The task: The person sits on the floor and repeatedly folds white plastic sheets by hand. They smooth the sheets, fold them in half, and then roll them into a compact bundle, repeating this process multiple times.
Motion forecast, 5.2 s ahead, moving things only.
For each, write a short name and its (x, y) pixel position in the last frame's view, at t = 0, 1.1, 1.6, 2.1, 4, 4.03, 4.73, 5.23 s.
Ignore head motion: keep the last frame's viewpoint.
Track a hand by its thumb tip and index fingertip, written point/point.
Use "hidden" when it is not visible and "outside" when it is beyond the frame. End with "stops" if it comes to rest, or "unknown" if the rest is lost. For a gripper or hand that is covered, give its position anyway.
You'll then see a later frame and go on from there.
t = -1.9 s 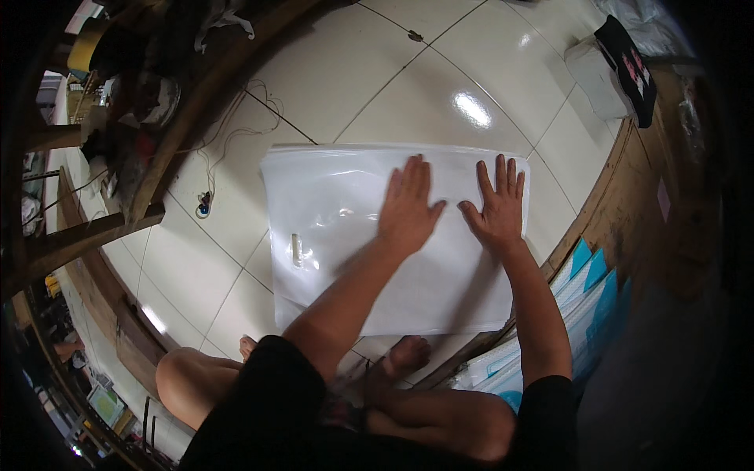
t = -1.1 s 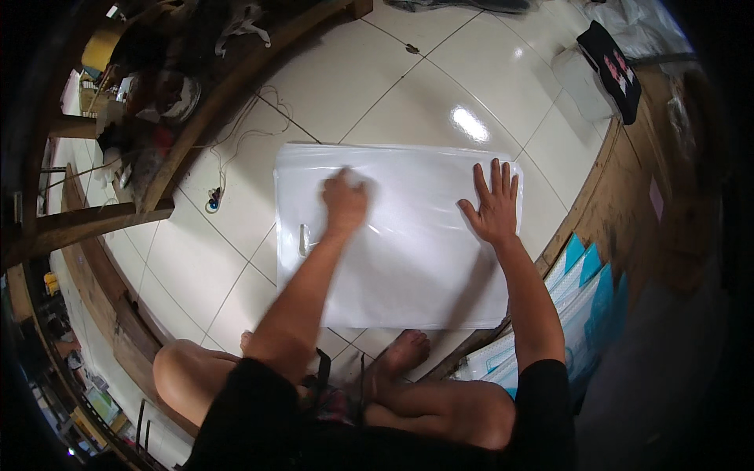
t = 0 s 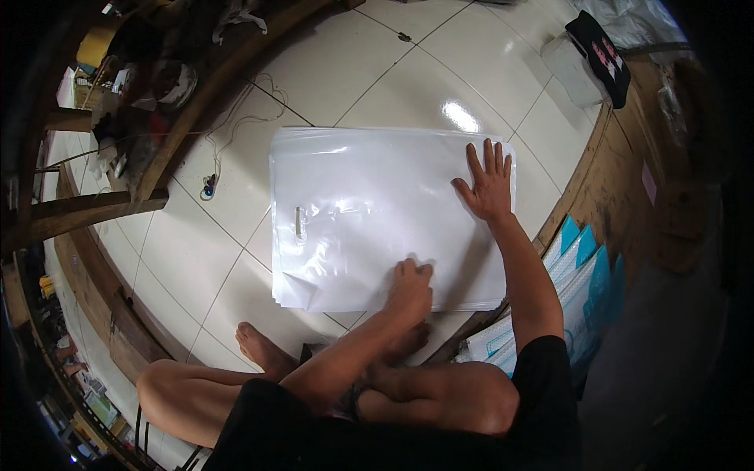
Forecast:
left hand: (422, 290)/(421, 264) (309, 303)/(305, 287) (348, 297)/(349, 290) (374, 294)/(378, 283) (350, 291)/(353, 282) (350, 291)/(352, 281) (340, 282)/(344, 269) (340, 286)/(339, 269)

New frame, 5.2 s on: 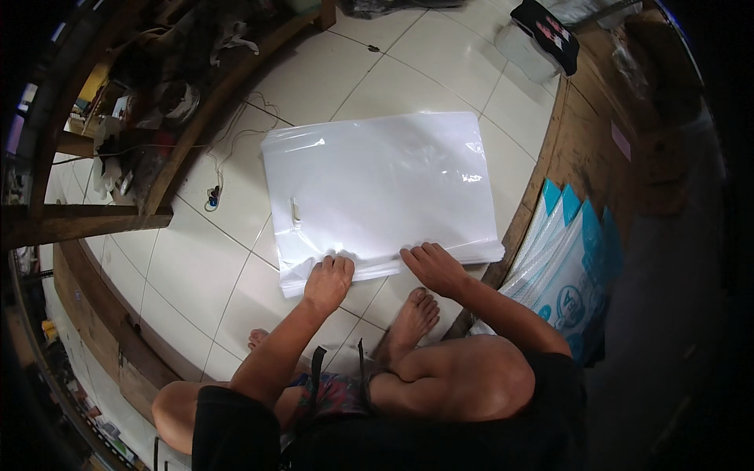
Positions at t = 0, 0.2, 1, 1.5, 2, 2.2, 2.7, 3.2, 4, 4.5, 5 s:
stack of white plastic bags: (383, 197) (382, 195) (380, 196) (386, 206) (382, 207) (384, 207) (382, 200) (383, 213) (377, 202) (361, 246) (296, 158)
left hand: (345, 283)/(341, 266) (342, 279)/(340, 264) (295, 281)/(298, 270) (287, 270)/(288, 262) (292, 249)/(282, 229) (293, 250)/(272, 230) (301, 274)/(298, 241) (283, 233)/(272, 226) (268, 223)/(265, 226) (334, 247)/(354, 243) (293, 212)/(286, 175)
right hand: (417, 269)/(407, 251) (429, 269)/(421, 248) (489, 249)/(480, 236) (505, 249)/(497, 236) (475, 235)/(483, 204) (467, 246)/(458, 220) (485, 241)/(476, 211) (481, 209)/(490, 197) (407, 239)/(383, 206) (397, 256)/(375, 250) (393, 244)/(342, 205)

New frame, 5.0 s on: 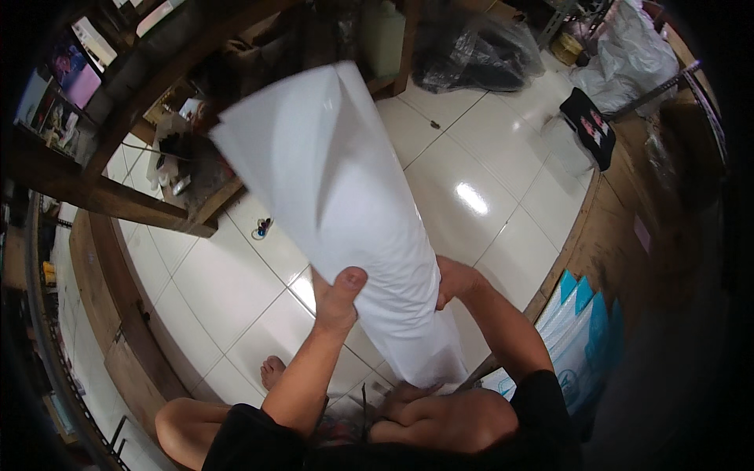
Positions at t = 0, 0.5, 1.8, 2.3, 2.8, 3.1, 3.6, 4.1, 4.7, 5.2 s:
stack of white plastic bags: (359, 224) (395, 251) (459, 285) (448, 288) (475, 311) (444, 301) (438, 299) (464, 304) (472, 285) (498, 252)
left hand: (354, 273)/(347, 236) (382, 333)/(378, 272) (387, 329)/(420, 291) (413, 354)/(438, 298) (416, 362)/(433, 279) (407, 353)/(437, 286) (406, 357)/(435, 294) (405, 353)/(423, 251) (402, 340)/(423, 258) (449, 298)/(432, 255)
right hand: (424, 315)/(386, 270) (439, 322)/(407, 263) (615, 414)/(650, 247) (429, 461)/(567, 190) (334, 460)/(306, 293) (437, 432)/(527, 196) outside/(451, 291) (419, 402)/(491, 110) (516, 420)/(591, 277) (440, 309)/(464, 283)

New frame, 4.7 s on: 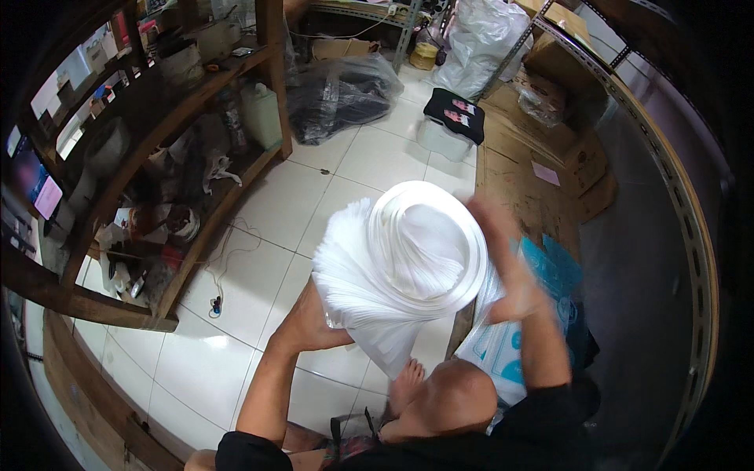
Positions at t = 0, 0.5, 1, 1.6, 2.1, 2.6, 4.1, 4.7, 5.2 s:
stack of white plastic bags: (398, 268) (407, 236) (349, 291) (357, 293) (357, 285) (355, 270) (353, 279) stops
left hand: (366, 334)/(352, 265) (382, 282)/(356, 257) (309, 260)/(297, 271) (321, 266)/(301, 283) (343, 235)/(347, 243) (369, 277)/(362, 264) (326, 313)/(313, 323) (330, 317)/(317, 327) (258, 259)/(240, 250)
right hand: (473, 332)/(468, 208) (386, 301)/(395, 274) (341, 272)/(335, 250) (351, 325)/(355, 275) (360, 298)/(366, 251) (395, 235)/(388, 220) (391, 233)/(392, 223) (389, 234)/(390, 225) (446, 257)/(456, 252)

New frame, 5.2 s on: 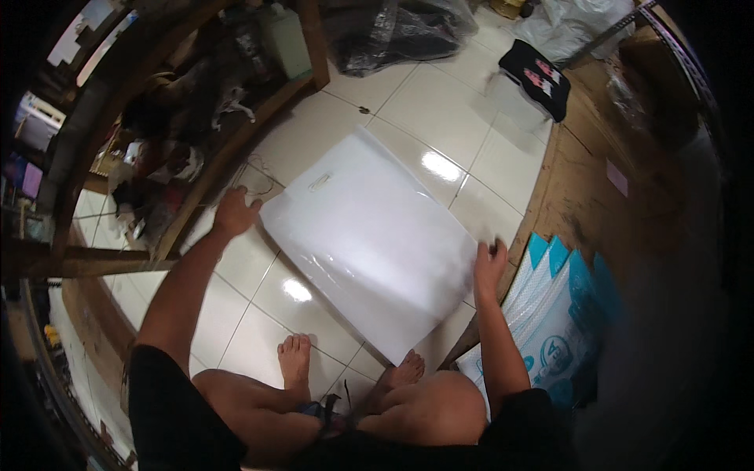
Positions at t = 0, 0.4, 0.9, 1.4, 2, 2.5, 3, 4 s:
stack of white plastic bags: (371, 239) (396, 246) (385, 243) (387, 244) (382, 243) (382, 241) (386, 262) (387, 259)
left hand: (265, 204)/(249, 191) (330, 185)/(318, 166) (317, 181)/(314, 164) (326, 179)/(316, 159) (324, 181)/(321, 162) (324, 175)/(329, 182) (310, 220)/(313, 228) (314, 223)/(313, 228)
right hand: (481, 244)/(495, 239) (449, 313)/(455, 320) (444, 307)/(454, 313) (447, 308)/(460, 312) (445, 308)/(450, 306) (453, 308)/(459, 303) (478, 286)/(484, 281) (476, 283)/(487, 280)

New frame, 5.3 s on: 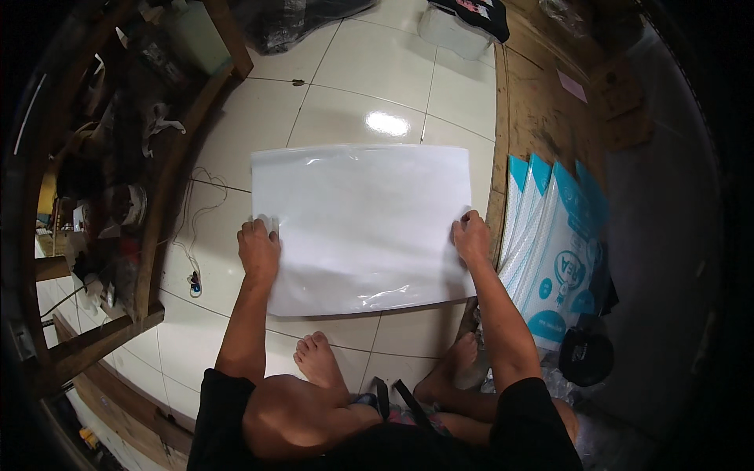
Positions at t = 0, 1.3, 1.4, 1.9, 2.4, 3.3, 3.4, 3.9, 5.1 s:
left hand: (271, 233)/(261, 226) (270, 233)/(260, 229) (271, 233)/(261, 229) (269, 232)/(259, 230) (374, 136)/(371, 114) (411, 150)/(403, 144) (407, 144)/(398, 134) (247, 219)/(223, 210) (269, 227)/(255, 220)
right hand: (458, 222)/(466, 218) (453, 220)/(466, 216) (454, 221)/(465, 217) (450, 220)/(461, 213) (451, 306)/(450, 312) (417, 292)/(415, 291) (415, 289)/(413, 289) (470, 226)/(482, 219) (457, 224)/(462, 218)

